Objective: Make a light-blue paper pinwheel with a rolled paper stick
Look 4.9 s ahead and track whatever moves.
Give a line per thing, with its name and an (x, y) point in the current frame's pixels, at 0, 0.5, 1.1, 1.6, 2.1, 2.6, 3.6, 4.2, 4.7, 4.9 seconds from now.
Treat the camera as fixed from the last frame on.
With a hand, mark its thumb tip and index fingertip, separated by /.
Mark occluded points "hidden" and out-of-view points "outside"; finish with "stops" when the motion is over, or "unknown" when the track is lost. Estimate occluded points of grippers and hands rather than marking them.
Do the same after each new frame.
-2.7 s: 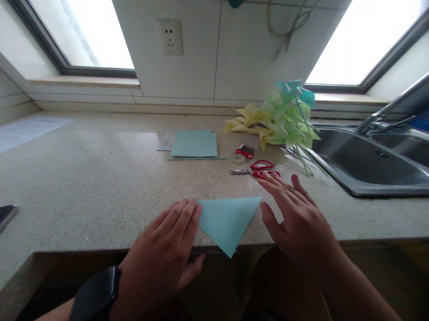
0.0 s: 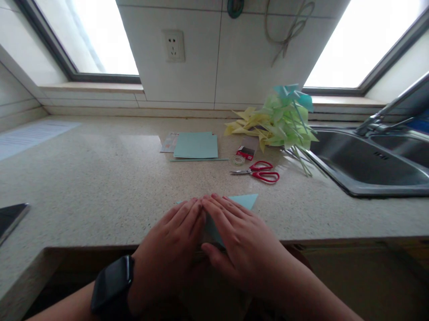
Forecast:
light-blue folded paper triangle: (231, 212) (222, 218) (225, 219) (225, 225) (235, 244) (218, 256) (223, 243) (226, 239) (230, 246) (240, 246)
left hand: (209, 250)/(209, 212) (202, 244)/(196, 211) (193, 241)/(190, 227) (190, 260)/(196, 272) (211, 225)/(219, 265) (218, 226)/(218, 237) (223, 252)/(218, 239) (225, 267)/(229, 264) (225, 281)/(238, 281) (233, 278)/(244, 265)
right hand: (205, 248)/(201, 206) (237, 225)/(236, 198) (263, 226)/(253, 202) (252, 248)/(239, 243) (267, 249)/(254, 244) (254, 258)/(238, 254) (243, 287)/(224, 278) (242, 262)/(231, 259) (237, 250)/(237, 256) (242, 243)/(240, 247)

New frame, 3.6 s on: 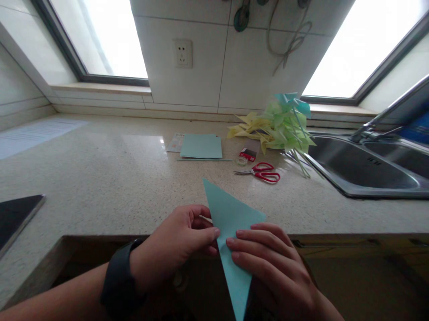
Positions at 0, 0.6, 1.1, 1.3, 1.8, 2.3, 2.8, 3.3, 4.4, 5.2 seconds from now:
light-blue folded paper triangle: (232, 232) (234, 229) (237, 236) (247, 235) (253, 235) (252, 246) (246, 251) (247, 251) (245, 258) (244, 258)
left hand: (233, 238)/(226, 229) (233, 253)/(237, 252) (234, 265)/(245, 266) (242, 261)/(250, 251) (236, 250)/(230, 234) (235, 245)/(233, 238) (236, 240)/(228, 236) (234, 238)/(225, 240) (232, 238)/(221, 242) (232, 241)/(219, 245)
right hand: (251, 269)/(233, 262) (249, 248)/(240, 244) (244, 239)/(244, 244) (249, 232)/(246, 237) (256, 238)/(258, 235) (259, 247)/(263, 246) (269, 232)/(264, 234) (269, 230)/(264, 234) (271, 232)/(262, 236) (273, 235)/(263, 237)

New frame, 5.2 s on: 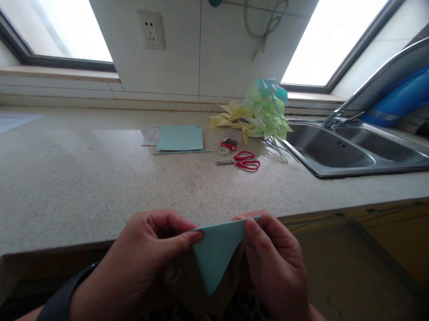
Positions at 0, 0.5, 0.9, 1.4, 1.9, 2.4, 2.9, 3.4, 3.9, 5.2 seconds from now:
light-blue folded paper triangle: (219, 250) (218, 250) (218, 256) (218, 259) (222, 261) (222, 267) (221, 260) (214, 254) (215, 263) (225, 264)
left hand: (206, 234)/(194, 239) (205, 235)/(193, 241) (205, 232)/(193, 242) (207, 237)/(192, 242) (207, 240)/(189, 252) (210, 246)/(194, 258) (209, 238)/(194, 247) (207, 240)/(201, 246) (208, 255)/(209, 250) (212, 255)/(210, 261)
right hand: (248, 222)/(239, 225) (250, 221)/(240, 226) (253, 219)/(241, 225) (249, 216)/(244, 220) (253, 224)/(239, 217) (228, 230)/(225, 240) (243, 215)/(234, 222) (241, 218)/(242, 212) (228, 242)/(229, 255) (225, 228)/(228, 243)

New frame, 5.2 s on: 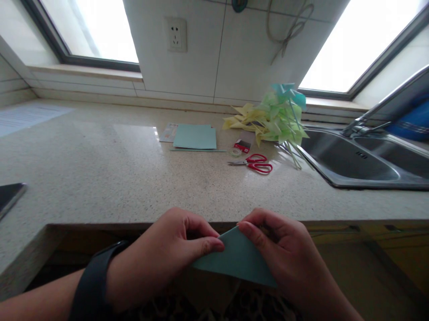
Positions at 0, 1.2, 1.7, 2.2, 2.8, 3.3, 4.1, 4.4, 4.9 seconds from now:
light-blue folded paper triangle: (237, 257) (250, 263) (253, 264) (243, 268) (232, 239) (219, 208) (213, 182) (213, 178) (213, 183)
left hand: (226, 246)/(223, 253) (220, 262)/(217, 272) (217, 264)/(217, 279) (216, 264)/(212, 268) (217, 246)/(210, 258) (202, 211)/(215, 197) (200, 207)/(206, 190) (198, 206)/(205, 189) (194, 203)/(204, 192)
right hand: (239, 224)/(240, 238) (244, 221)/(245, 238) (247, 221)/(247, 237) (240, 229)/(238, 235) (250, 226)/(249, 239) (232, 195)/(230, 201) (209, 200)/(203, 188) (201, 212)/(201, 192) (221, 225)/(209, 206)

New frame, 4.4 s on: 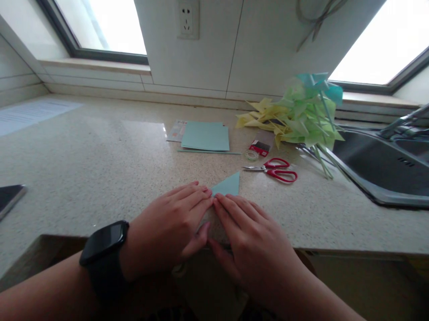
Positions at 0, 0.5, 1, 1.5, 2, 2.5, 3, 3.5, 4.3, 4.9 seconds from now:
light-blue folded paper triangle: (227, 189) (226, 195) (227, 199) (229, 205) (229, 208) (230, 206) (231, 207) (231, 206) (255, 285) (249, 289)
left hand: (208, 224)/(216, 201) (204, 219)/(216, 204) (204, 217)/(217, 204) (214, 229)/(223, 216) (215, 243)/(223, 221) (211, 242)/(223, 219) (212, 246)/(223, 221) (213, 248)/(227, 232) (242, 252)/(238, 256) (238, 238)/(235, 247)
right hand: (211, 232)/(211, 205) (236, 251)/(221, 223) (250, 266)/(229, 237) (245, 244)/(229, 203) (212, 238)/(220, 186) (242, 201)/(242, 178) (246, 201)/(242, 177) (247, 201)/(243, 177) (286, 284)/(276, 253) (265, 271)/(263, 279)

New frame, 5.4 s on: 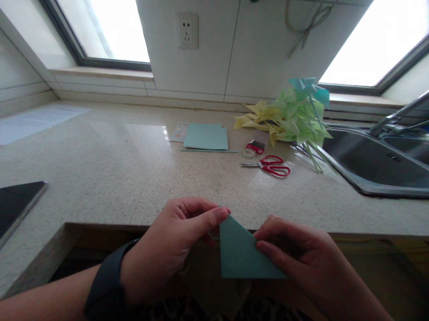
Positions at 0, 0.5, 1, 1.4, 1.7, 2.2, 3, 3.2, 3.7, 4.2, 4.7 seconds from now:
light-blue folded paper triangle: (243, 253) (244, 242) (247, 233) (249, 232) (246, 228) (244, 220) (246, 214) (249, 214) (251, 217) stops
left hand: (233, 211)/(229, 226) (228, 207)/(225, 207) (223, 201)/(218, 212) (224, 202)/(219, 214) (234, 216)/(232, 225) (227, 210)/(217, 225) (221, 203)/(223, 206) (220, 201)/(222, 204) (220, 201)/(220, 212) (220, 202)/(216, 194) (224, 199)/(217, 207)
right hand: (254, 241)/(254, 247) (258, 234)/(257, 245) (260, 222)/(260, 231) (261, 220)/(262, 230) (258, 216)/(260, 228) (263, 212)/(261, 206) (283, 202)/(272, 200) (287, 201)/(280, 199) (291, 201)/(286, 200) (289, 204)/(281, 199) (290, 198)/(280, 197)

